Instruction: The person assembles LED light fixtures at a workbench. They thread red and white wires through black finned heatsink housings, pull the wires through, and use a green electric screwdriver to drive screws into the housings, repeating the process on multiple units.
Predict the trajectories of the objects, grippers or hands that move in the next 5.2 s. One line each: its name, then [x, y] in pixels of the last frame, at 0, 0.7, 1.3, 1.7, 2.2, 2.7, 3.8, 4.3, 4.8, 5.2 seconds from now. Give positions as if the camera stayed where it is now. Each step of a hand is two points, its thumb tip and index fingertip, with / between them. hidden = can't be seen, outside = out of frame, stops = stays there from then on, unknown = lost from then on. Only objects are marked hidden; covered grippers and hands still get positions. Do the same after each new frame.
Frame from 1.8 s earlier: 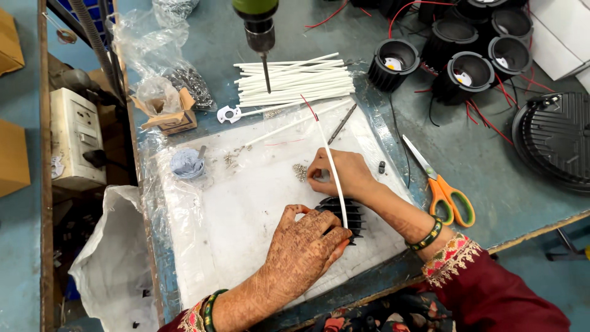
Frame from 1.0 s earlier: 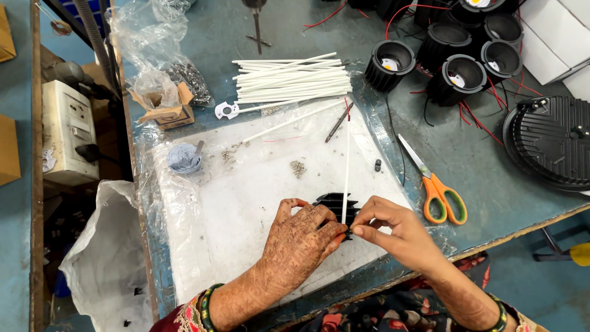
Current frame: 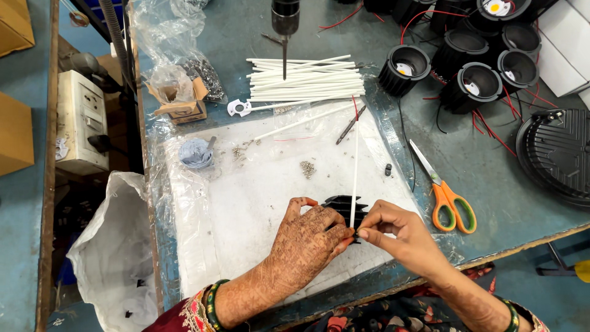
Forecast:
black finned heatsink housing with white sleeved wire: [345, 215] [346, 217] [345, 222] [337, 230] [333, 241] [336, 246] [336, 236] stops
green electric screwdriver: [285, 9] [285, 9] [285, 9] [285, 9] outside outside [529, 272] [492, 268] [479, 288] [480, 267]
left hand: [348, 247]/[346, 239] [348, 248]/[345, 238] [348, 252]/[341, 242] [338, 263]/[332, 254] [334, 268]/[329, 259] [335, 278]/[330, 268] [335, 270]/[331, 260] [333, 268]/[329, 259] stops
right hand: [361, 235]/[362, 235] [357, 240]/[368, 233] [359, 245]/[376, 238] [357, 232]/[363, 221] unknown

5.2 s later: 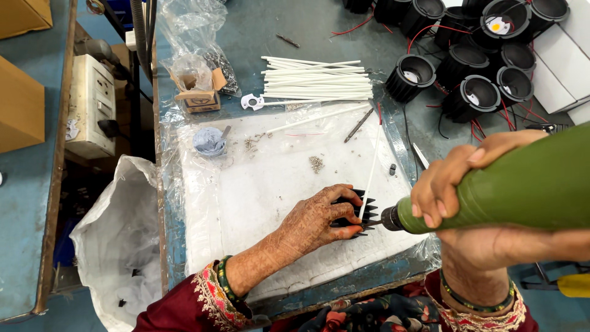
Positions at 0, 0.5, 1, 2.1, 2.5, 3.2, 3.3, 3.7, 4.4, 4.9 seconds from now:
green electric screwdriver: [516, 187] [531, 203] [570, 195] [459, 90] [438, 85] [468, 85] [468, 85] [466, 86] [483, 98] [484, 107]
small silver screw: hidden hidden hidden hidden hidden [327, 162] [328, 162] [328, 163] [339, 182] [341, 185]
left hand: [357, 236]/[350, 228] [357, 242]/[351, 234] [359, 249]/[358, 228] [311, 183]/[312, 173] [316, 163]/[314, 156] [325, 159]/[329, 156] [325, 159]/[330, 156] [325, 162]/[327, 150] [333, 185]/[336, 155] [336, 194]/[337, 157]
right hand: outside/[481, 156] outside/[500, 185] outside [497, 125]/[412, 96] [462, 117]/[393, 91] [545, 111]/[425, 82] [547, 110]/[427, 82] [544, 114]/[425, 88] [575, 135]/[443, 105] [586, 141]/[459, 111]

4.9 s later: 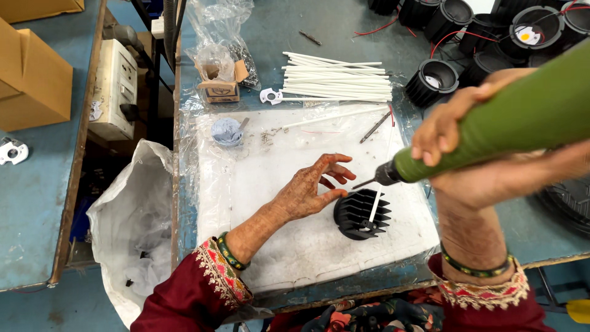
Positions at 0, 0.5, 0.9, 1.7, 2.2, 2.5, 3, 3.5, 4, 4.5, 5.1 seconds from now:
black finned heatsink housing with white sleeved wire: [360, 214] [360, 216] [359, 218] [362, 217] [365, 217] [365, 220] [367, 218] [365, 235] [369, 223] stops
green electric screwdriver: [507, 120] [545, 216] [541, 215] [498, 185] [516, 175] [533, 209] [527, 208] outside outside outside [583, 225]
left hand: [346, 196]/[350, 159] [353, 251]/[366, 198] [351, 249]/[364, 199] [362, 253]/[366, 200] [366, 252]/[367, 197] [365, 258]/[367, 203] [368, 255]/[369, 202] [368, 281]/[368, 222] [376, 264]/[371, 208] stops
right hand: outside/[481, 122] outside/[549, 202] outside/[546, 194] outside/[463, 146] outside/[469, 146] outside/[467, 175] outside/[452, 180] outside/[500, 244] outside/[552, 232] outside/[552, 216] outside/[537, 212]

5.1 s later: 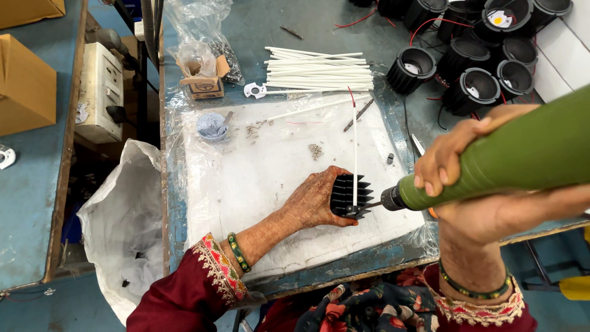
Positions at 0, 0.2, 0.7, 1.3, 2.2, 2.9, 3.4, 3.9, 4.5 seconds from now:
black finned heatsink housing with white sleeved wire: [350, 196] [350, 196] [356, 188] [358, 189] [361, 182] [361, 181] [363, 177] [365, 190] [374, 107]
green electric screwdriver: [512, 155] [514, 140] [475, 91] [459, 118] [430, 120] [427, 114] [424, 110] [502, 103] outside
left hand: [353, 227]/[348, 177] [355, 225]/[349, 175] [359, 203]/[353, 158] [357, 205]/[351, 160] [356, 188]/[354, 147] [357, 189]/[353, 148] [359, 183]/[355, 145] [362, 216]/[357, 165] [407, 113]/[397, 55]
right hand: outside/[477, 152] outside/[475, 143] [535, 116]/[460, 124] [486, 127]/[467, 131] [468, 119]/[475, 156] [465, 115]/[468, 153] [468, 119]/[467, 154] [529, 115]/[498, 87] outside

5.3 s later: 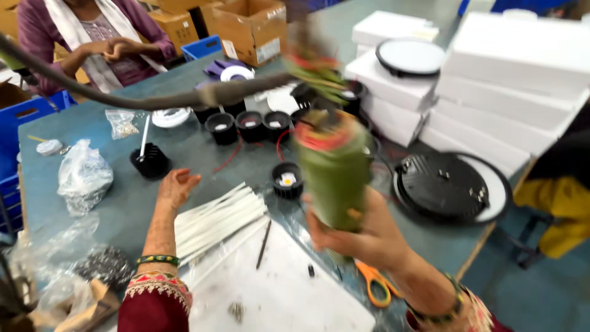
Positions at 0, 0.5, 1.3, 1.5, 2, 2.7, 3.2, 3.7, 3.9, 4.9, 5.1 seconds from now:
green electric screwdriver: [334, 175] [63, 161] [91, 175] stops
black finned LED housing with red and black wires: [288, 180] [288, 180] [254, 185] [246, 198] [262, 203] [246, 326] [248, 321] [263, 300] [242, 307] [223, 289] [222, 298]
left hand: [223, 152]/[198, 140] [148, 213]/[147, 178] [214, 296]/[208, 264] [258, 316]/[249, 285] [264, 306]/[258, 287] outside/[234, 326] outside/[258, 312] [284, 331]/[268, 297] outside/[238, 306] [243, 296]/[233, 279] [231, 318]/[222, 304]
right hand: [329, 240]/[313, 200] [256, 218]/[263, 195] [243, 193]/[256, 176] [243, 198]/[257, 183] [284, 216]/[290, 206] outside/[280, 319] [299, 325]/[298, 306] [306, 303]/[301, 301] [287, 304]/[279, 309] [229, 288]/[233, 288] [250, 271]/[247, 278]

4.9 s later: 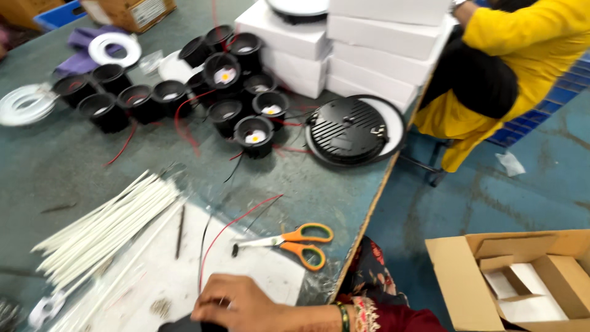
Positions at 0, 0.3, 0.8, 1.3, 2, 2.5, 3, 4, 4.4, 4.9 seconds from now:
black finned LED housing with red and black wires: [189, 326] [206, 330] [217, 326] outside outside [228, 328] [227, 325] outside [258, 319] [258, 295]
left hand: [220, 310]/[201, 294] outside/[195, 329] outside/[200, 326] [238, 317]/[228, 295] [237, 325]/[215, 299] outside/[218, 329] outside/[218, 328] outside/[227, 319] [271, 323]/[261, 303] outside/[226, 319]
right hand: [198, 314]/[204, 311] [220, 282]/[219, 291] [229, 277]/[228, 283] [240, 285]/[238, 300] [239, 287]/[225, 300] [263, 309]/[251, 302] [259, 300]/[261, 302] [250, 279]/[243, 284] [253, 266]/[244, 274] [268, 302]/[257, 309]

